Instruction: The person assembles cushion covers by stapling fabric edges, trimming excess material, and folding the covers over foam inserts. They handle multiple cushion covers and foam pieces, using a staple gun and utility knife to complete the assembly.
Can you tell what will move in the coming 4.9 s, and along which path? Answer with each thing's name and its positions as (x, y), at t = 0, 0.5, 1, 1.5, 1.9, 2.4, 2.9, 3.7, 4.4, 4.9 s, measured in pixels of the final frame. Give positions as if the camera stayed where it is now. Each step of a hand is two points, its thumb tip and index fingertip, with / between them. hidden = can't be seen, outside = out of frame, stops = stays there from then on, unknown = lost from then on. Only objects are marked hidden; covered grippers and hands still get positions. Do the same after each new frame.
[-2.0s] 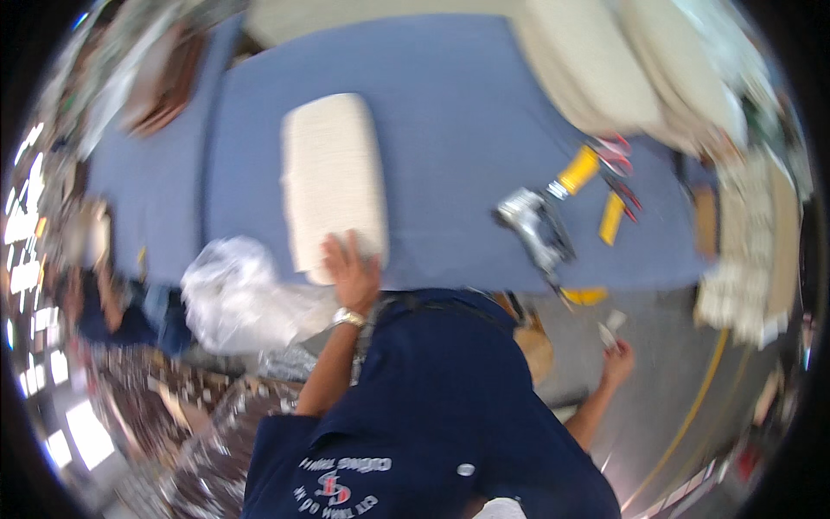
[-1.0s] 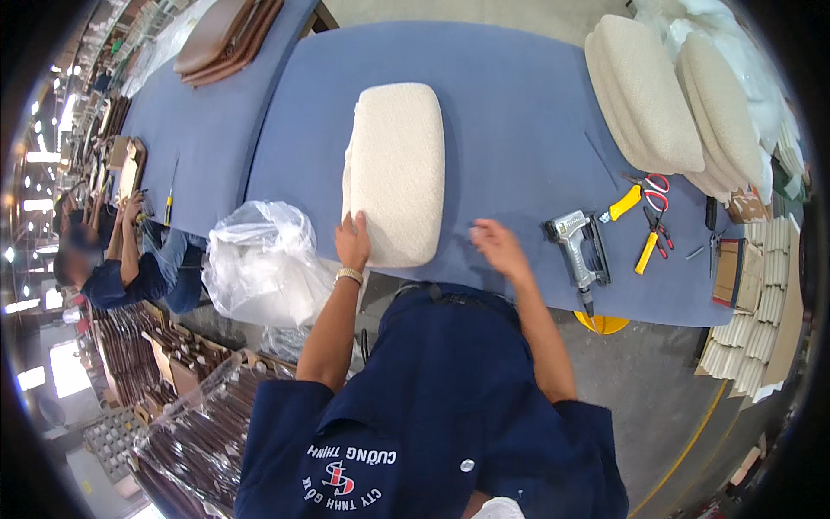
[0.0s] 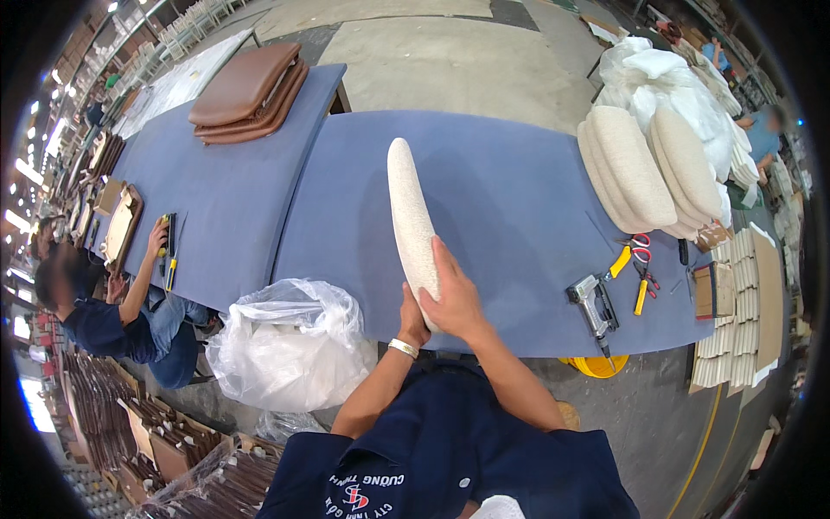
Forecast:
beige fabric-covered cushion: (412, 231) (464, 266) (454, 296) (509, 304) (569, 418) outside outside outside outside outside
left hand: (406, 282)/(430, 278) (439, 222)/(414, 210) (408, 227)/(398, 222) (436, 231)/(431, 213) (519, 292)/(502, 277) (624, 482)/(623, 474) outside/(549, 518) outside (610, 501)/(600, 493) outside/(586, 511)
right hand: (420, 289)/(438, 239) (459, 339)/(479, 296) (442, 363)/(469, 324) (521, 362)/(502, 345) (546, 450)/(542, 434) outside outside outside outside outside

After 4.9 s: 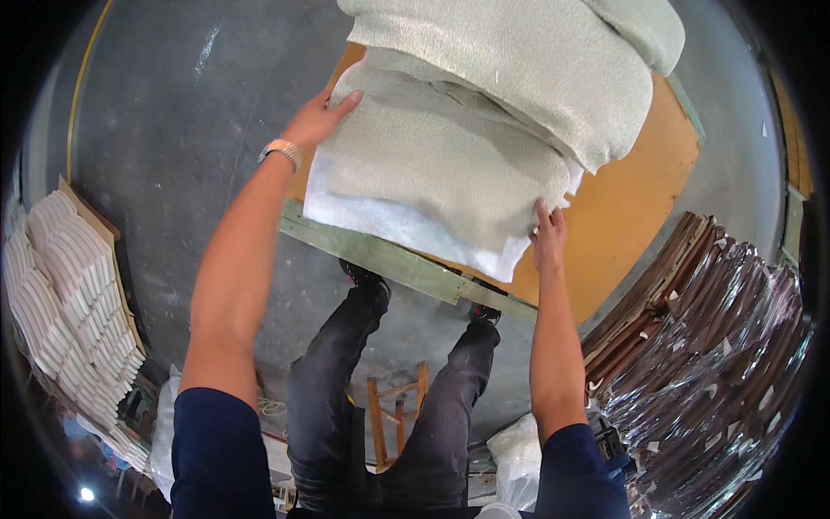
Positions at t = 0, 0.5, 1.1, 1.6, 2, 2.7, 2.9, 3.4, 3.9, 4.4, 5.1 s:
left hand: (360, 97)/(338, 100) (375, 129)/(349, 94) (347, 410)/(324, 399) (492, 438)/(482, 428) (539, 466)/(538, 462) (499, 507)/(499, 502) outside outside outside outside outside
right hand: (539, 201)/(539, 204) (534, 211)/(551, 208) (548, 351)/(550, 337) (567, 224)/(566, 228) (487, 483)/(480, 477) outside outside outside outside outside outside

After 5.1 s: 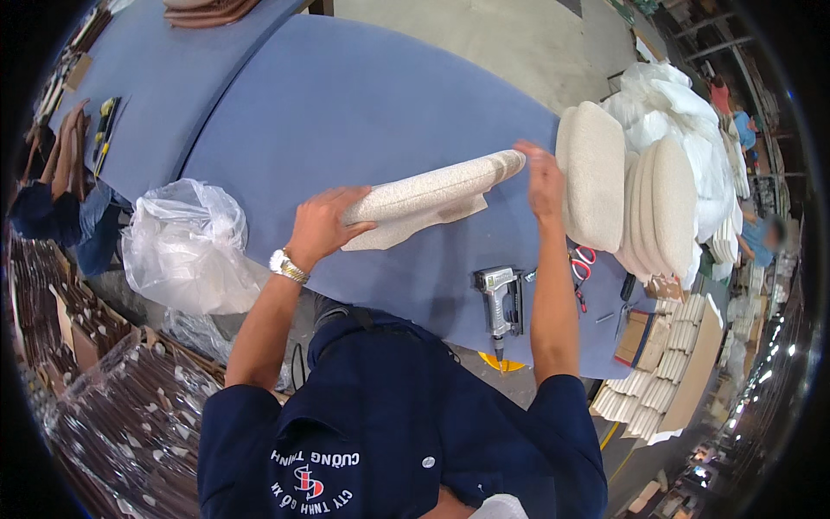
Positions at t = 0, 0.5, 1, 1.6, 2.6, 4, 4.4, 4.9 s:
beige fabric-covered cushion: (431, 192) (419, 203) (408, 209) (418, 203) (444, 222) (452, 233) (466, 246) (517, 177)
left hand: (373, 229)/(368, 191) (343, 235)/(335, 205) (354, 246)/(342, 210) (365, 244)/(361, 202) (463, 173)/(462, 166) (428, 256)/(432, 233) (389, 320)/(378, 263) (513, 213)/(506, 162)
right hand: (531, 152)/(518, 149) (371, 199)/(378, 207) (490, 169)/(488, 167) (405, 238)/(404, 208) (518, 190)/(508, 167) (460, 221)/(500, 208) (532, 235)/(515, 223) (607, 170)/(580, 158)

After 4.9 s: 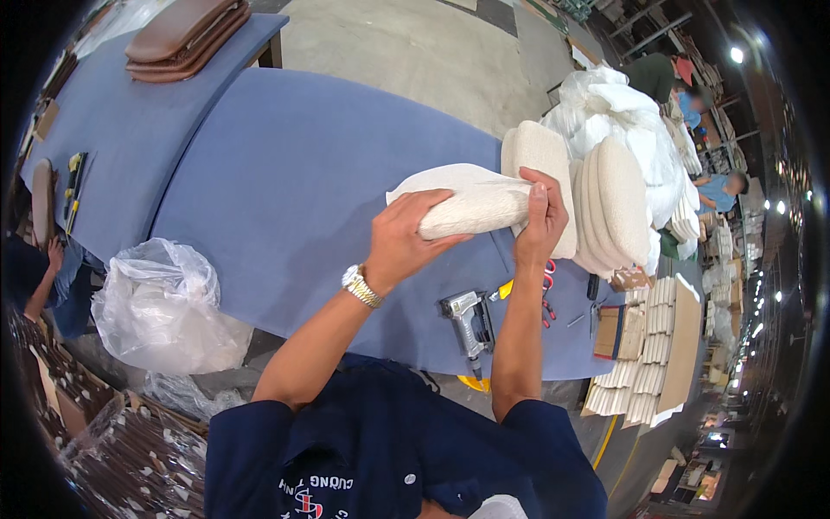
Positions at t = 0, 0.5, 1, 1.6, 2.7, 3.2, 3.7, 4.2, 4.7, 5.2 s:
beige fabric-covered cushion: (464, 205) (499, 197) (404, 269) (428, 282) (436, 243) (441, 218) (444, 211) (454, 214) (454, 203) (444, 214)
left hand: (464, 238)/(450, 193) (473, 231)/(479, 186) (431, 212)/(408, 209) (462, 192)/(452, 191) (467, 184)/(456, 205) (453, 183)/(453, 170) (453, 171)/(456, 165) (471, 211)/(479, 199) (472, 162)/(482, 180) (485, 172)/(462, 185)
right hand: (545, 183)/(519, 176) (591, 162)/(567, 162) (432, 180)/(428, 169) (468, 193)/(467, 191) (470, 191)/(471, 191) (462, 180)/(463, 181) (463, 175)/(463, 178) (486, 195)/(480, 201) (474, 181)/(479, 186) (479, 172)/(479, 180)

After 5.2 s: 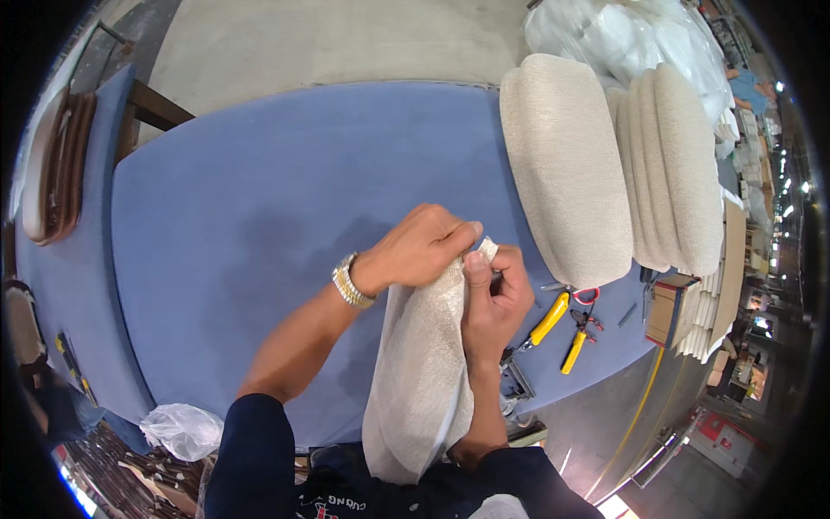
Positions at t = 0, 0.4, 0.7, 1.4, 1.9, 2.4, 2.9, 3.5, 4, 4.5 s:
beige fabric-covered cushion: (420, 363) (429, 366) (436, 360) (429, 360) (479, 402) (477, 487) (466, 387) outside outside (337, 487)
left hand: (479, 228)/(445, 256) (492, 228)/(461, 262) (449, 324)/(440, 269) (483, 342)/(480, 332) (434, 496)/(438, 373) outside (388, 439)/(364, 404) outside/(257, 510) outside/(289, 516) outside/(204, 483)
right hand: (468, 254)/(471, 262) (491, 296)/(478, 295) (461, 290)/(452, 289) (516, 280)/(507, 272) (628, 444)/(613, 441) (624, 384)/(609, 393) (633, 284)/(621, 288) outside/(378, 441) outside (317, 465)/(250, 329)

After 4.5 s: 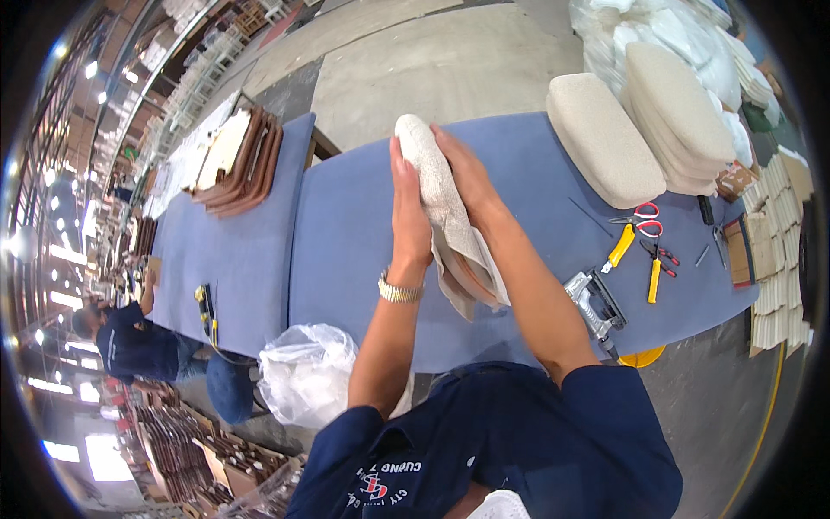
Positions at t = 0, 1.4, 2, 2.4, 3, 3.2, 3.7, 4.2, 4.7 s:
beige fabric-covered cushion: (444, 214) (436, 268) (453, 296) (484, 301) (475, 279) (470, 277) (465, 275) (480, 291) (454, 305)
left hand: (395, 160)/(401, 136) (355, 205)/(383, 213) (418, 158)/(439, 187) (466, 171)/(483, 193) (455, 181)/(474, 193) (454, 180)/(474, 192) (467, 187)/(473, 208) (485, 220)/(478, 211) (423, 280)/(435, 276)
right hand: (440, 137)/(426, 131) (441, 272)/(430, 241) (445, 209)/(444, 199) (474, 211)/(476, 202) (470, 196)/(465, 190) (470, 200)/(463, 195) (471, 216)/(462, 206) (463, 169)/(449, 191) (453, 191)/(448, 221)

